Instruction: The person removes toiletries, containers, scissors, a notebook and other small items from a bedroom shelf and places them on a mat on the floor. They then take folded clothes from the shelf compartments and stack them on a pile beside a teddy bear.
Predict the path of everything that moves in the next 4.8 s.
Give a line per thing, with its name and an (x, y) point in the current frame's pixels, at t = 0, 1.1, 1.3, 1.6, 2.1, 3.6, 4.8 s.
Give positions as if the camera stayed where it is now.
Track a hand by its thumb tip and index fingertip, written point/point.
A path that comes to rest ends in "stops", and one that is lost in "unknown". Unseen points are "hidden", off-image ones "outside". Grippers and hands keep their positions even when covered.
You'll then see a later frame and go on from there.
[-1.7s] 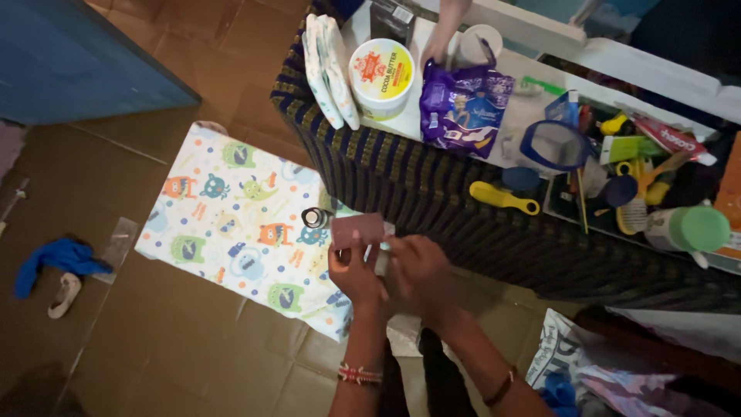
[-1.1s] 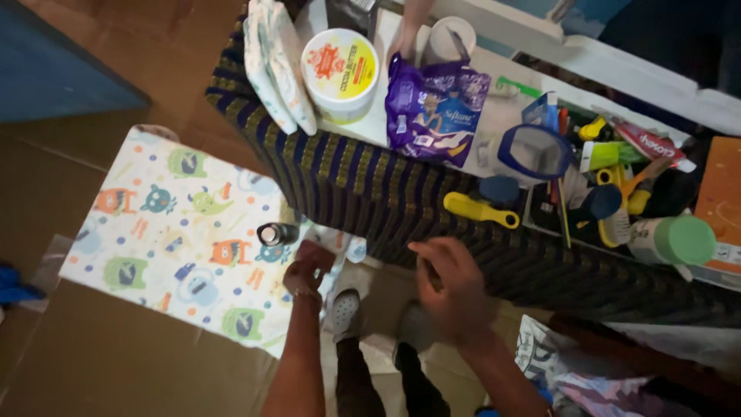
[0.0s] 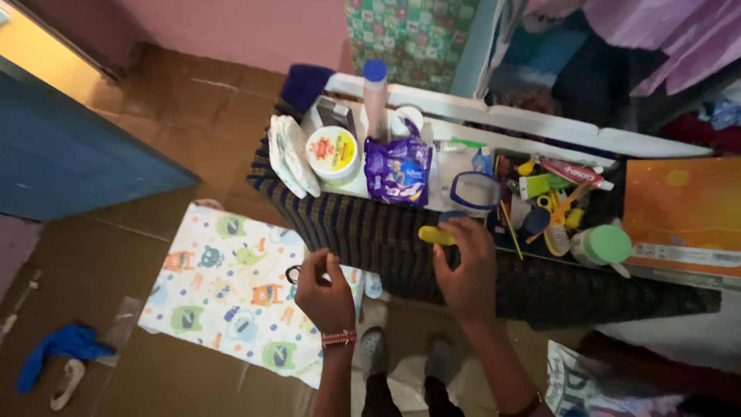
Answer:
folded white diapers: (292, 156) (260, 153) (220, 183) (214, 240) (260, 269) (261, 279) (261, 279)
small blue box: (483, 161) (483, 161) (483, 161) (483, 161) (483, 161) (477, 161) (315, 319)
left hand: (329, 257)/(326, 252) (254, 172)/(232, 163) (204, 200)/(176, 201) (203, 257)/(189, 260) (247, 277)/(241, 275) (449, 235)/(452, 209) (330, 326)/(301, 315)
right hand: (438, 250)/(445, 227) (408, 229)/(413, 206) (395, 227)/(396, 207) (379, 224)/(377, 208) (361, 236)/(354, 222) (481, 162)/(492, 153) (397, 301)/(386, 270)

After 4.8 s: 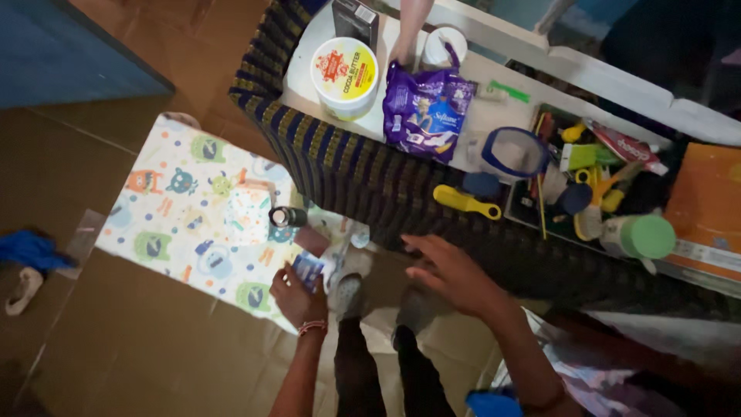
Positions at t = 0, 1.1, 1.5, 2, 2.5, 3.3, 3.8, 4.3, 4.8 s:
small blue box: (308, 270) (282, 253) stops
orange notebook stack: (709, 214) (709, 214) (709, 214) (685, 214) outside (553, 200) (237, 238) (232, 270) (244, 232)
left hand: (324, 280)/(293, 265) (432, 318)/(434, 295) (574, 327)/(583, 315) (688, 296)/(722, 263) (683, 294)/(701, 257) (569, 258)/(550, 243) (214, 292)/(209, 277) (212, 287)/(212, 286) (223, 246)/(221, 246)
right hand: (410, 272)/(402, 235) (579, 272)/(589, 248) outside outside outside (661, 294)/(660, 255) (394, 281)/(389, 266) (335, 275)/(333, 265) (350, 284)/(350, 274)

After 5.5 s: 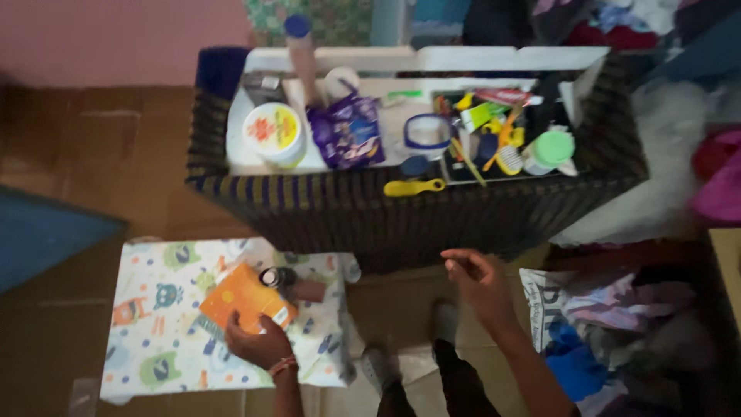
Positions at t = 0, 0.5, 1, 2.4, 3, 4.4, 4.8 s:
green toothpaste tube: (479, 116) (479, 116) (479, 116) (479, 116) (473, 113) (540, 46) (560, 69)
red toothpaste tube: (506, 97) (506, 97) (506, 97) hidden hidden (556, 50) (524, 82)
left hand: (262, 317)/(236, 312) (493, 204)/(488, 182) (602, 147)/(602, 115) (523, 127)/(515, 105) (515, 125)/(508, 108) (579, 64)/(542, 57) (567, 105)/(542, 95)
right hand: (450, 265)/(445, 256) (560, 204)/(556, 195) (612, 140)/(607, 131) (498, 113)/(490, 102) (497, 102)/(492, 94) (550, 76)/(536, 63) (574, 85)/(547, 71)

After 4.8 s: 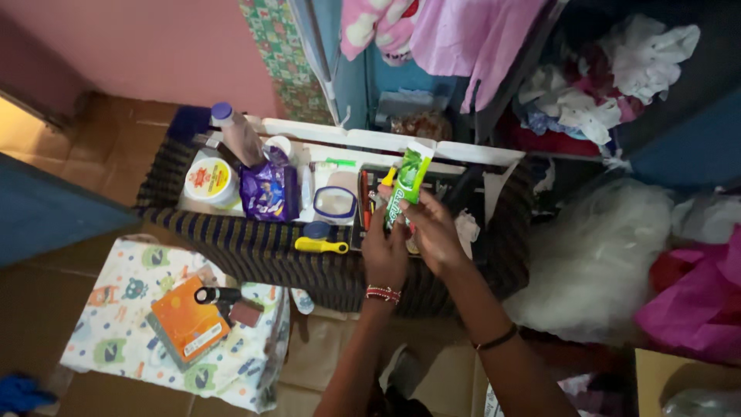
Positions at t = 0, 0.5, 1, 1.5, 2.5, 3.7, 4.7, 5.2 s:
green toothpaste tube: (408, 183) (358, 212) (178, 251) (177, 299) (180, 302) hidden hidden hidden
red toothpaste tube: (389, 184) (338, 216) (144, 257) (162, 307) (162, 311) hidden hidden hidden
left hand: (399, 217)/(390, 202) (344, 246)/(341, 234) (178, 285)/(174, 277) (181, 306)/(185, 306) (190, 314)/(181, 320) (451, 194)/(450, 183) (698, 6)/outside (687, 14)/outside
right hand: (404, 202)/(395, 183) (339, 234)/(335, 227) (271, 247)/(267, 234) (270, 290)/(267, 274) (295, 281)/(294, 265) (549, 205)/(553, 191) outside outside

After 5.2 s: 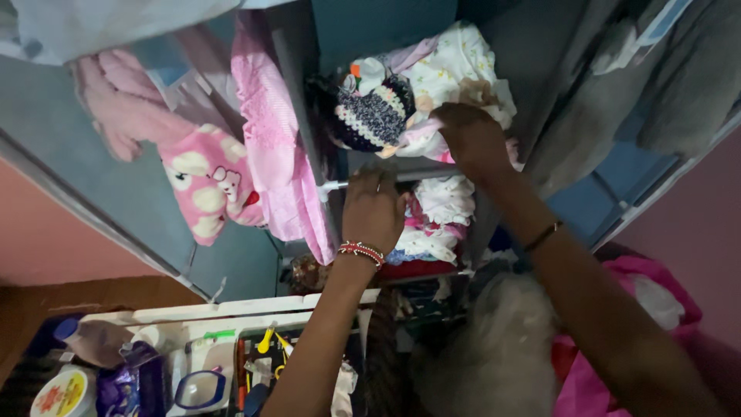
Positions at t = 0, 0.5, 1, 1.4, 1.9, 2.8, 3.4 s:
bunch of pink baby hats: (424, 139) (396, 154) (391, 175) (391, 177) (390, 175) (380, 214) (333, 272)
left hand: (405, 199)/(391, 172) (406, 143)/(417, 142) (382, 172)/(374, 163) (382, 169)/(376, 164) (380, 166)/(379, 169) (361, 219)/(367, 219) (299, 284)/(315, 272)
right hand: (445, 132)/(435, 115) (428, 177)/(416, 157) (457, 154)/(469, 125) (456, 149)/(463, 132) (440, 137)/(446, 114) (439, 221)/(416, 180) (411, 149)/(407, 136)

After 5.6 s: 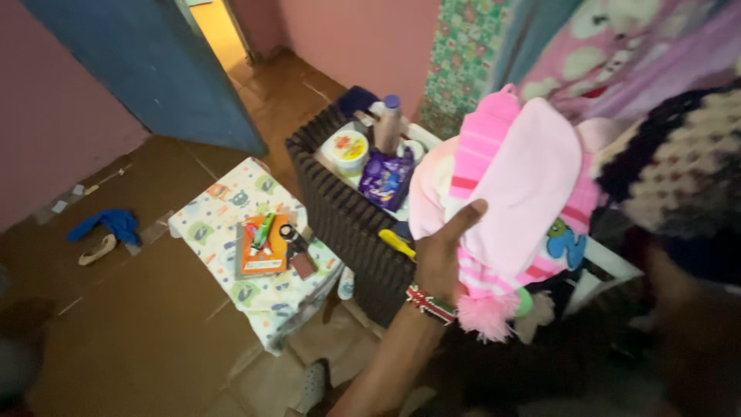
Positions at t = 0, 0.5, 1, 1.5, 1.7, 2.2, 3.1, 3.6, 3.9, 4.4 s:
green toothpaste tube: (263, 231) (263, 231) (263, 231) (263, 231) (263, 231) (263, 231) (263, 231) (233, 223) (209, 222) (209, 222)
bunch of pink baby hats: (509, 203) (239, 172) (187, 190) (169, 195) (191, 202) (191, 217) (204, 232) stops
navy and white knitted hat with socks: (677, 162) (323, 208) (242, 237) (178, 226) (179, 203) (206, 194) (214, 210) (239, 212) (237, 200) (249, 205)
left hand: (478, 209)/(482, 207) (228, 180)/(254, 180) (177, 192)/(195, 191) (166, 198)/(179, 191) (193, 201)/(199, 196) (195, 187)/(211, 193) (214, 217)/(214, 204) (218, 207)/(224, 198) (230, 181)/(242, 178) (262, 190)/(273, 192)
right hand: (605, 254)/(732, 244) (323, 238)/(361, 231) (245, 269)/(266, 263) (181, 256)/(199, 241) (180, 234)/(195, 217) (213, 219)/(214, 206) (211, 234)/(213, 215) (230, 256)/(237, 240) (226, 272)/(239, 252) (229, 272)/(240, 255)

